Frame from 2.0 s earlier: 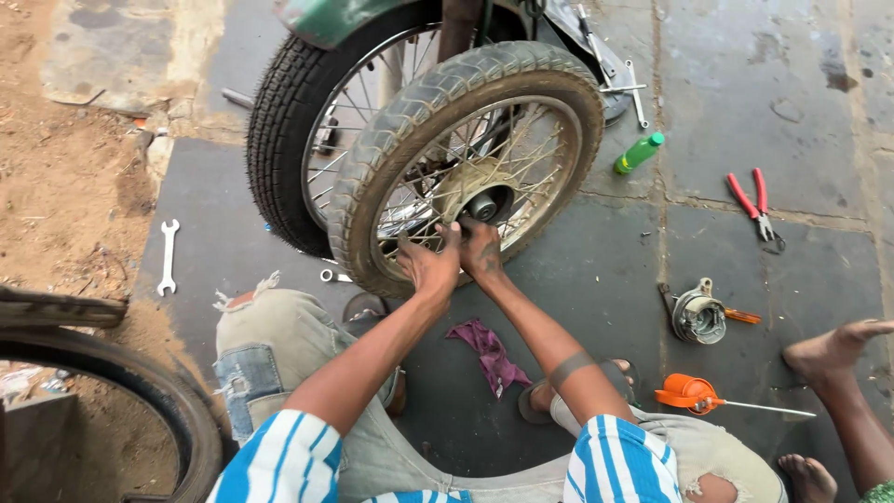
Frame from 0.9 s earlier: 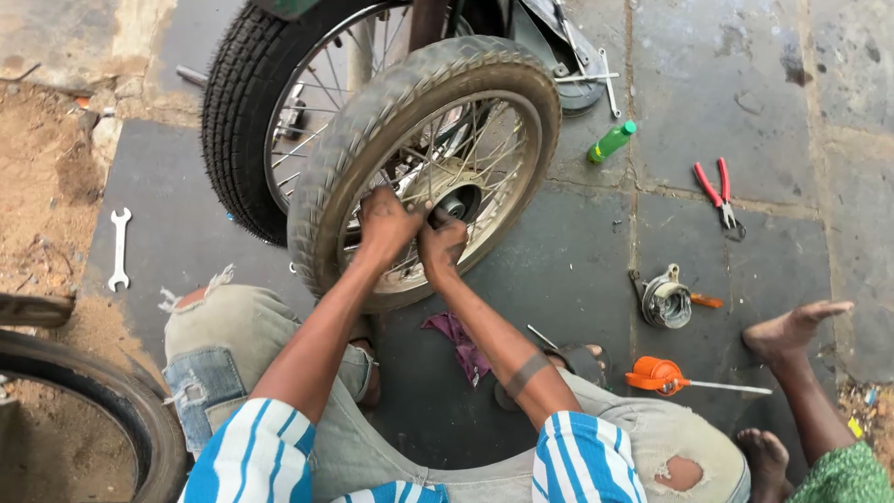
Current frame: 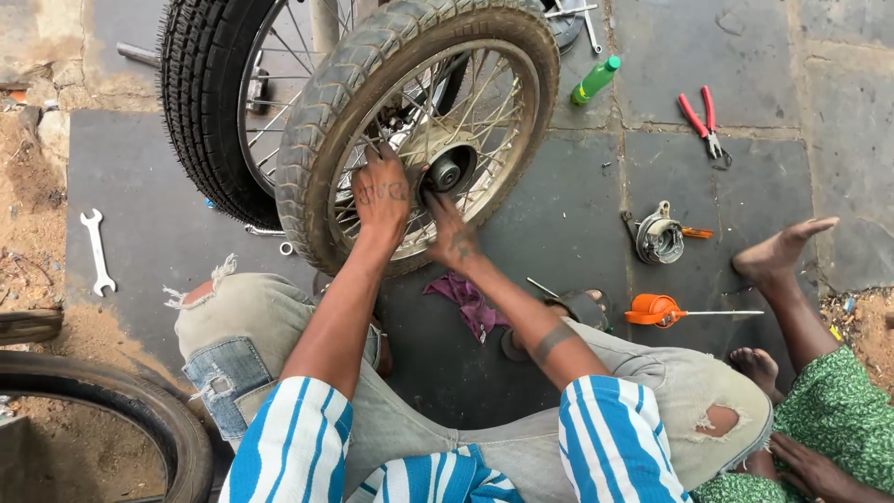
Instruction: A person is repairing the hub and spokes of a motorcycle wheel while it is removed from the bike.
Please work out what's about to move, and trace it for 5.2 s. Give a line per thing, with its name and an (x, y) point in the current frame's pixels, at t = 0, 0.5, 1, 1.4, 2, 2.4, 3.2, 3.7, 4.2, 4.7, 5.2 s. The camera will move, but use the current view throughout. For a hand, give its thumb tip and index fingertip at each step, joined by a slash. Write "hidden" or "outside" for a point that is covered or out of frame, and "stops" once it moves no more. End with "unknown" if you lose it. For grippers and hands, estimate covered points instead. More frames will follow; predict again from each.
small dark piece of sandpaper: (430, 196) (432, 190) (463, 171) (468, 170) (429, 192) (428, 183) (439, 192) (444, 192) (441, 186) hidden hidden
left hand: (421, 171)/(383, 160) (423, 167)/(395, 158) (422, 172)/(403, 151) (428, 169)/(408, 150) (418, 166)/(397, 144) (420, 166)/(401, 145) (429, 167)/(410, 144) (434, 166)/(414, 145) (435, 165)/(414, 144) (434, 165)/(414, 146) (426, 160)/(404, 157)
right hand: (435, 234)/(429, 185) (422, 231)/(432, 183) (462, 221)/(442, 187) (480, 218)/(455, 185) (423, 228)/(424, 191) (431, 223)/(430, 183) (440, 212)/(437, 197) (452, 206)/(443, 193) (458, 212)/(444, 184) (470, 223)/(447, 185) (471, 211)/(455, 184)

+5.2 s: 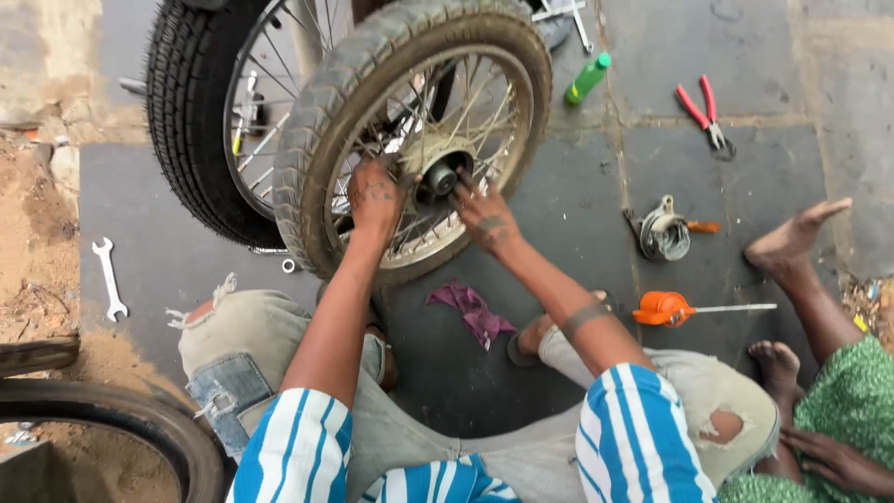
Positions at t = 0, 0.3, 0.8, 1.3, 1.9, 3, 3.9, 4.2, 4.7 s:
right hand: (461, 219)/(444, 193) (436, 224)/(431, 195) (402, 243)/(424, 192) (414, 247)/(427, 195) (432, 220)/(429, 203) (414, 221)/(412, 197) (429, 243)/(425, 196) (435, 237)/(428, 199) (401, 248)/(422, 198)

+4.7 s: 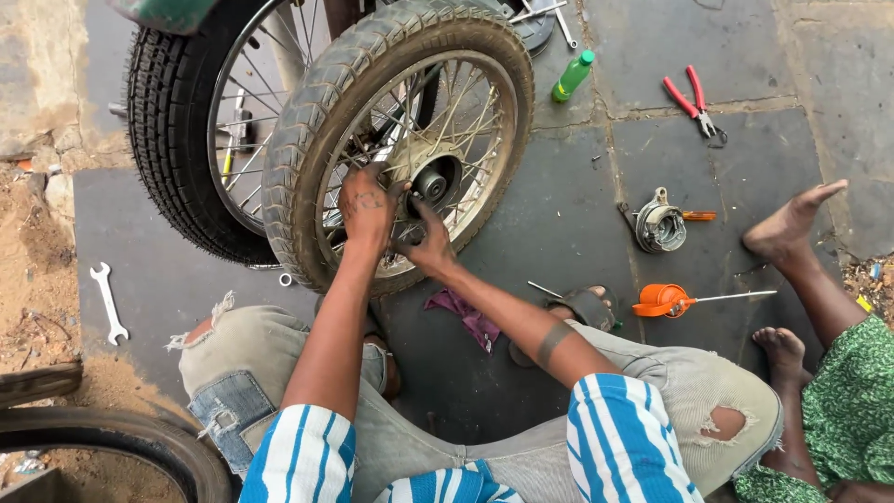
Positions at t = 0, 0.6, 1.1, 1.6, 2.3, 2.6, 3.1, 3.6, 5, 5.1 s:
dusty spoked motorcycle wheel: (398, 145) (400, 143) (398, 147) (397, 158) (396, 152) (412, 148) (411, 143) (406, 161) (369, 142) (369, 148)
small dark piece of sandpaper: (416, 203) (452, 180) (435, 191) (415, 204) hidden hidden hidden hidden hidden hidden
left hand: (405, 184)/(386, 167) (410, 182)/(387, 166) (410, 185)/(386, 165) (406, 186)/(383, 171) (396, 198)/(380, 167) (403, 188)/(339, 204) (370, 173)/(341, 213) (384, 177)/(363, 196) (388, 166)/(377, 128) (384, 162)/(367, 121)
right hand: (397, 253)/(414, 201) (445, 239)/(430, 199) (462, 231)/(438, 196) (410, 233)/(391, 207) (428, 229)/(429, 199) (416, 237)/(432, 201) (405, 222)/(425, 195) (407, 233)/(421, 211) (373, 229)/(386, 190) (376, 232)/(386, 195)

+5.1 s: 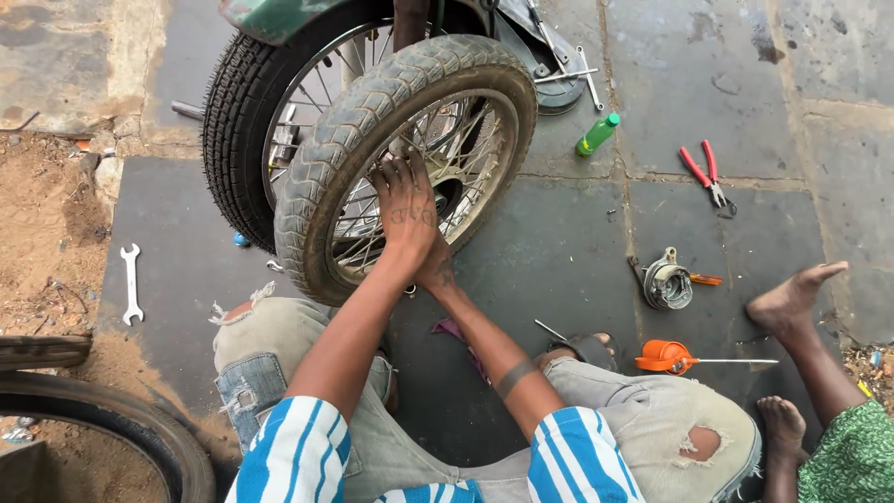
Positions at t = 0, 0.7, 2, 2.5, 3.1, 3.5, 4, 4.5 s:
dusty spoked motorcycle wheel: (407, 170) (427, 172) (408, 167) (412, 169) (412, 167) (413, 165) stops
small dark piece of sandpaper: hidden hidden hidden hidden (424, 226) (424, 223) (453, 207) hidden
left hand: (417, 185)/(409, 147) (419, 182)/(428, 155) (403, 187)/(411, 156) stops
right hand: (397, 249)/(412, 216) (400, 256)/(413, 216) (419, 257)/(418, 219) (446, 253)/(429, 218) (421, 265)/(420, 221) (411, 253)/(415, 214) (452, 255)/(432, 216) (434, 251)/(426, 213)

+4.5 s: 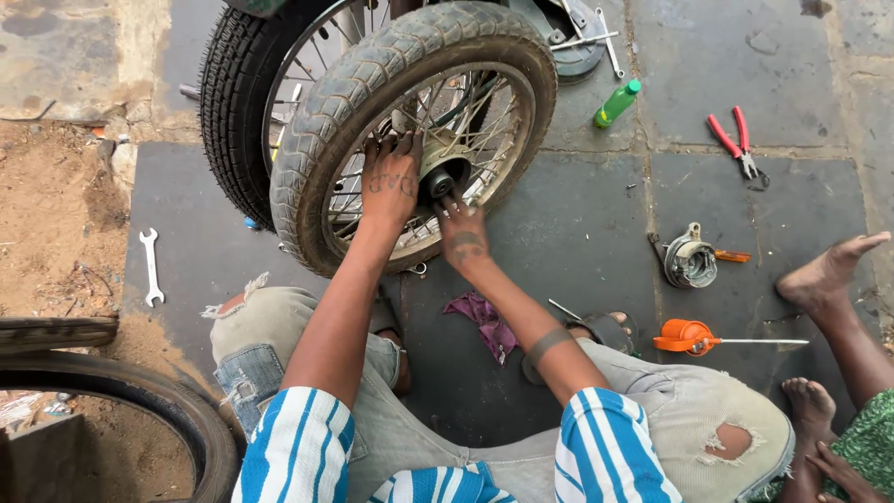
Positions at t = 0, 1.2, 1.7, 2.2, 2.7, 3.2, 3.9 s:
right hand: (438, 234)/(429, 195) (406, 256)/(416, 196) (427, 253)/(423, 202) (434, 239)/(426, 199) (443, 228)/(434, 193) (404, 239)/(404, 193) (457, 232)/(438, 196)

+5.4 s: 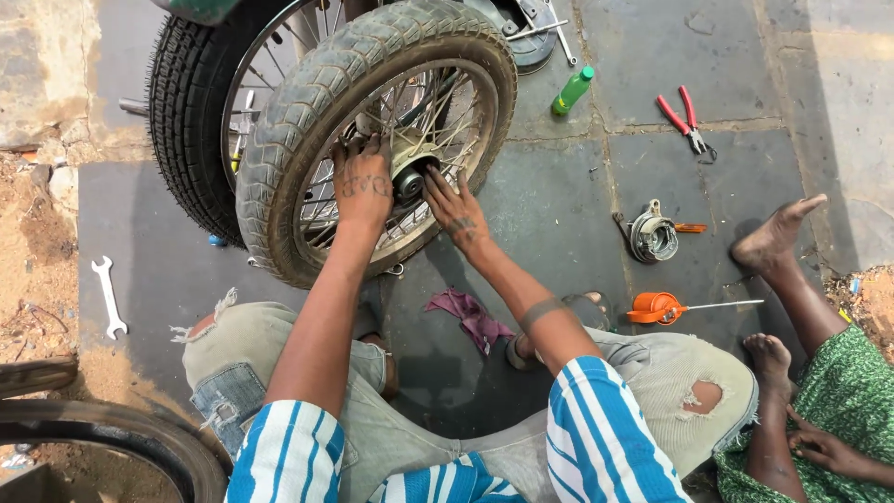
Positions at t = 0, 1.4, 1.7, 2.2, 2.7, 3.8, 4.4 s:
small dark piece of sandpaper: hidden (400, 206) (399, 207) (396, 208) (398, 208) hidden (472, 233)
left hand: (377, 163)/(387, 140) (374, 164)/(380, 157) (370, 163)/(374, 162) (372, 158)/(374, 164) (374, 157)/(376, 161) (373, 160)/(378, 161) (377, 162)/(383, 160)
right hand: (452, 224)/(417, 192) (377, 246)/(386, 198) (424, 230)/(401, 197) (404, 234)/(385, 197) (426, 232)/(399, 204) (418, 235)/(402, 198) (458, 252)/(464, 233)

